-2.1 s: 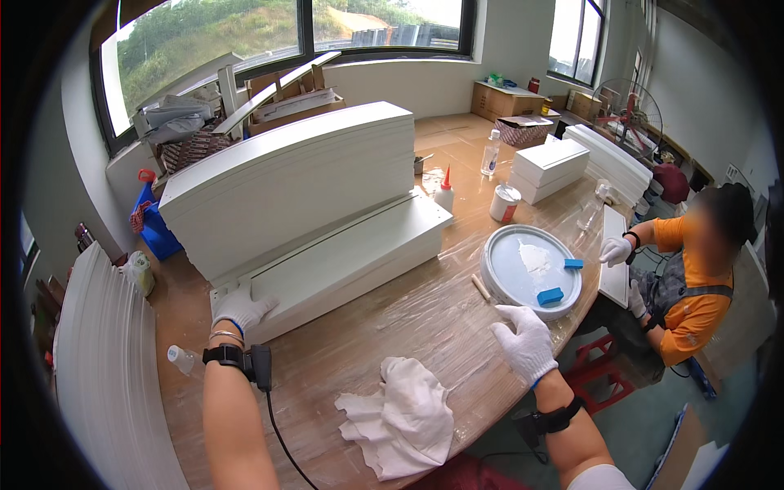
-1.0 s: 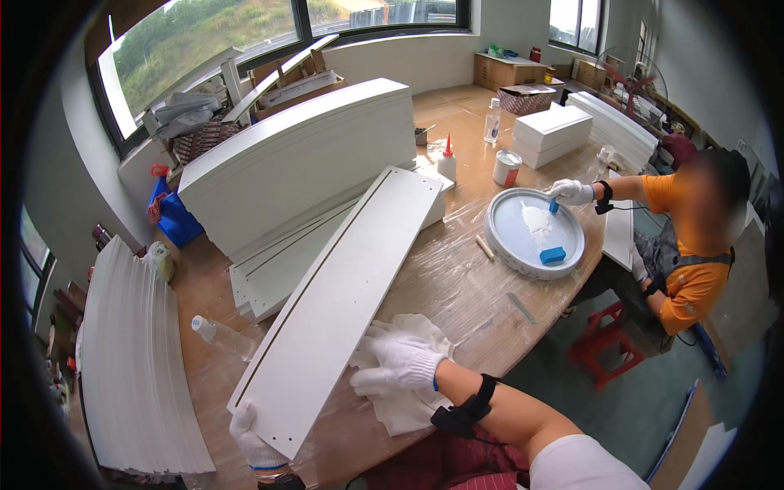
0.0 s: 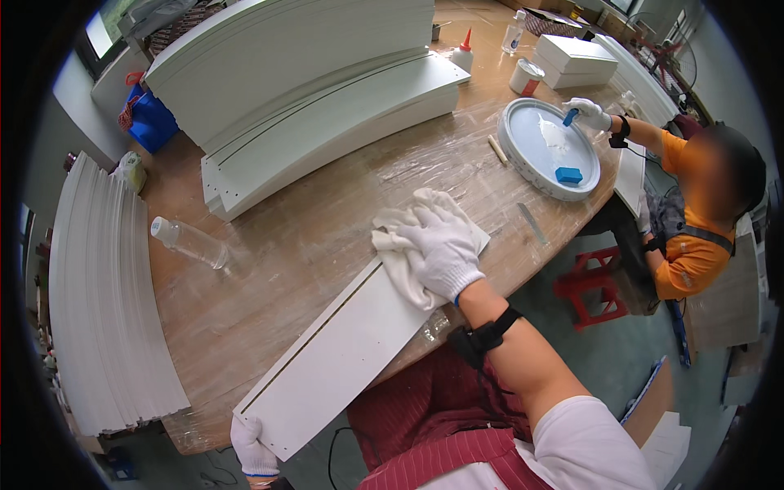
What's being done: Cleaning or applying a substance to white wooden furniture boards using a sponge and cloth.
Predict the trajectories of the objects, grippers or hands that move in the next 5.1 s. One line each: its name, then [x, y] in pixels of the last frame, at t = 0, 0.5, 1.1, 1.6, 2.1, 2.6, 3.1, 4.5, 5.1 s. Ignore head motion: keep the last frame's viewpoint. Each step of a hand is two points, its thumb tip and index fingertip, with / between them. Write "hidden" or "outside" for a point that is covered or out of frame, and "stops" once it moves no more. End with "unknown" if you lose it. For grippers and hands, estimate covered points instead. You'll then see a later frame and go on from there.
long white grooved board: [365, 331] [330, 342] [326, 312] [378, 294] [394, 296] [382, 313] [373, 301] stops
white wiping cloth: [414, 249] [390, 310] [471, 213] [294, 442] [255, 391] [349, 277] [484, 225] [511, 225] [510, 232]
clear plastic bottle with white cap: [190, 243] [190, 243] [190, 243] [190, 243] [190, 243] [190, 243] [190, 243] [288, 339] [226, 338]
left hand: [255, 417]/[254, 398] [253, 404]/[244, 385] [242, 396]/[243, 378] [238, 405]/[258, 376] [233, 419]/[257, 377] [265, 398]/[258, 374] [241, 392]/[216, 371] [262, 373]/[259, 342] [250, 357]/[230, 331]
right hand: [408, 249]/[401, 234] [361, 308]/[356, 295] [461, 199]/[453, 175] [301, 429]/[274, 422] [277, 397]/[263, 382] [349, 308]/[345, 274] [484, 229]/[482, 214] [510, 226]/[514, 200] [514, 216]/[510, 190]

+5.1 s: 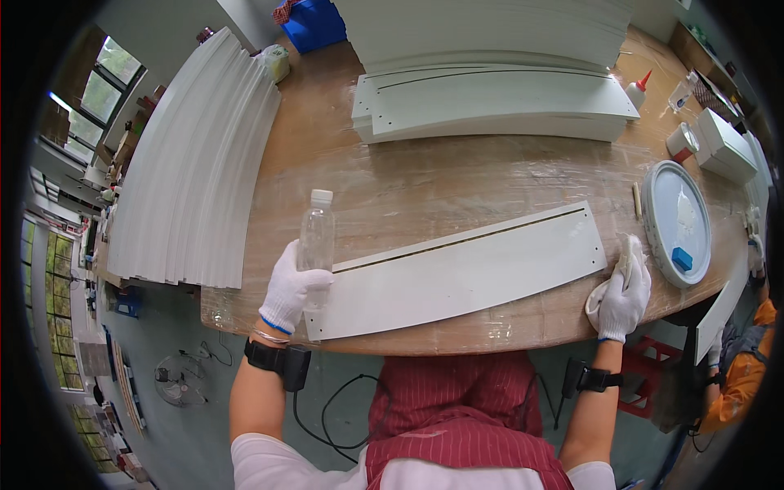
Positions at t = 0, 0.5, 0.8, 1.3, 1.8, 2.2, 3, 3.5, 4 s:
long white grooved board: [456, 277] [456, 277] [466, 277] [466, 278] [470, 278] [473, 277] [460, 282] [482, 289] [475, 291]
white wiping cloth: [615, 282] [605, 279] [399, 284] [428, 246] [556, 223] [335, 276] [590, 231] [457, 256] [538, 273]
clear plastic bottle with white cap: [316, 247] [299, 194] stops
left hand: [327, 275]/[318, 241] [315, 230]/[290, 198] [308, 323]/[286, 302] [313, 324]/[300, 306] [318, 324]/[311, 311] [314, 328]/[307, 316] [315, 332]/[308, 317] [329, 349]/[344, 343] [327, 347]/[338, 348]
right hand: [626, 269]/[634, 243] [610, 265]/[625, 238] [400, 304]/[391, 284] [422, 248]/[427, 239] [542, 217]/[550, 205] [343, 291]/[339, 281] [588, 221]/[592, 210] [457, 257]/[456, 233] [528, 270]/[531, 258]

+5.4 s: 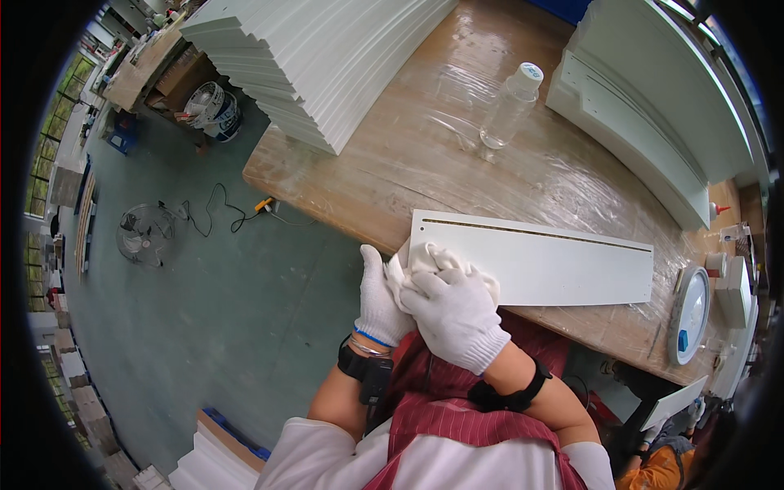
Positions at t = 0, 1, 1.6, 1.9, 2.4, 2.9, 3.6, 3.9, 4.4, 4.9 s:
long white grooved board: [545, 267] [546, 261] [535, 267] [532, 266] [564, 256] [532, 250] [533, 253] [558, 253] [536, 246] [535, 243]
white wiping cloth: [435, 269] [459, 249] [592, 267] [593, 299] [653, 319] [645, 260] [644, 250] [449, 227] [586, 217] [604, 310]
left hand: [362, 243]/[430, 231] [399, 243]/[417, 231] [399, 257]/[402, 235] [365, 283]/[363, 255] [415, 278]/[419, 245] [389, 237]/[405, 231] [379, 231]/[411, 224] [352, 236]/[411, 223] [355, 229]/[424, 218] [350, 227]/[420, 214]
right hand: [428, 306]/[419, 292] [467, 269]/[466, 251] [576, 273]/[582, 255] [577, 306]/[583, 297] [648, 309]/[654, 297] [642, 255]/[645, 249] [640, 242]/[643, 237] [430, 255]/[432, 231] [576, 222]/[580, 210] [612, 304]/[608, 288]

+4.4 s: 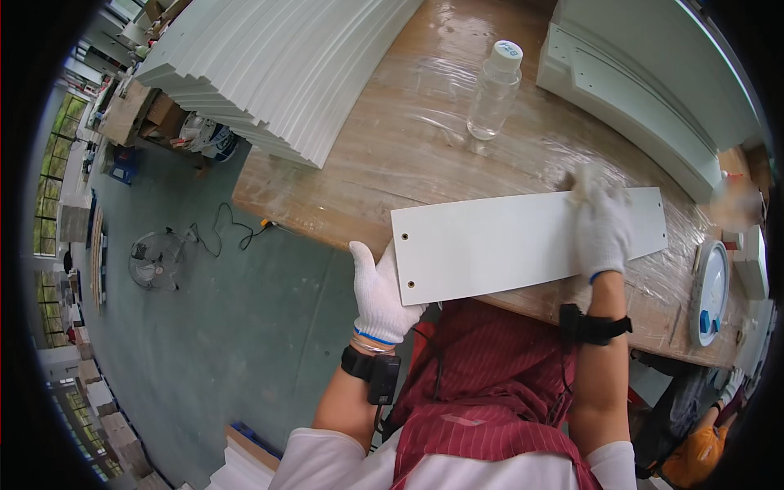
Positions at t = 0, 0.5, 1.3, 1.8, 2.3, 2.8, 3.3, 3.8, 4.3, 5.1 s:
long white grooved board: [539, 240] [538, 236] [565, 228] [540, 230] [545, 236] [552, 245] [558, 255] [571, 263] [569, 264] [583, 292]
white wiping cloth: [590, 202] [615, 307] [510, 236] [673, 231] [648, 197] stops
blue sponge block: [706, 322] [706, 322] [706, 322] [706, 322] [706, 322] [711, 320] [697, 221] [694, 214] [607, 213] [553, 371]
left hand: [347, 243]/[419, 222] [342, 241]/[414, 218] [409, 264]/[407, 233] [374, 270]/[376, 238] [351, 248]/[365, 228] [397, 251]/[398, 226] [411, 262]/[398, 232] [432, 265]/[421, 235] [398, 254]/[447, 235] [471, 274]/[499, 253]
right hand: [581, 208]/[585, 194] [626, 294]/[621, 277] [504, 280]/[505, 259] [674, 237]/[675, 233] [699, 298]/[702, 296] [706, 319]/[715, 322] [692, 225]/[701, 212] [688, 217]/[697, 203] [597, 230]/[607, 174] [535, 378]/[564, 344]

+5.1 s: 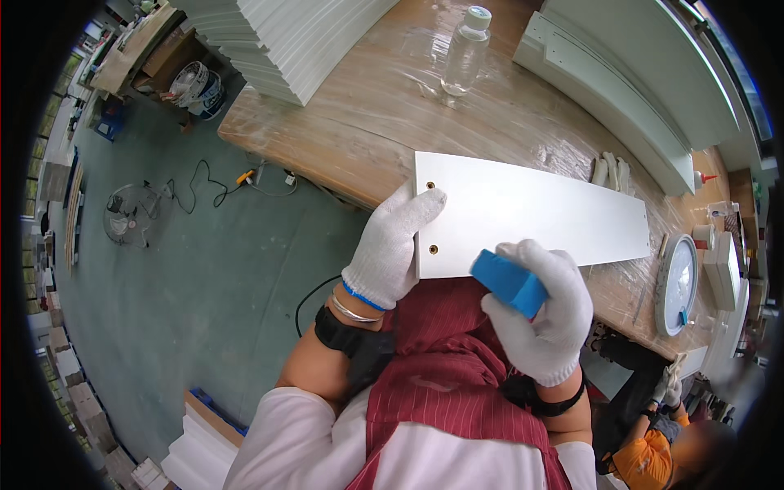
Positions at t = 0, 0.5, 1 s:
long white grooved board: [539, 218] [556, 241] [567, 262]
blue sponge block: [508, 282] [459, 335] [565, 324]
left hand: [428, 185]/[458, 178] [458, 207]/[481, 194] [447, 261]/[460, 199]
right hand: [490, 299]/[518, 248] [468, 336]/[471, 308] [584, 328]/[565, 294]

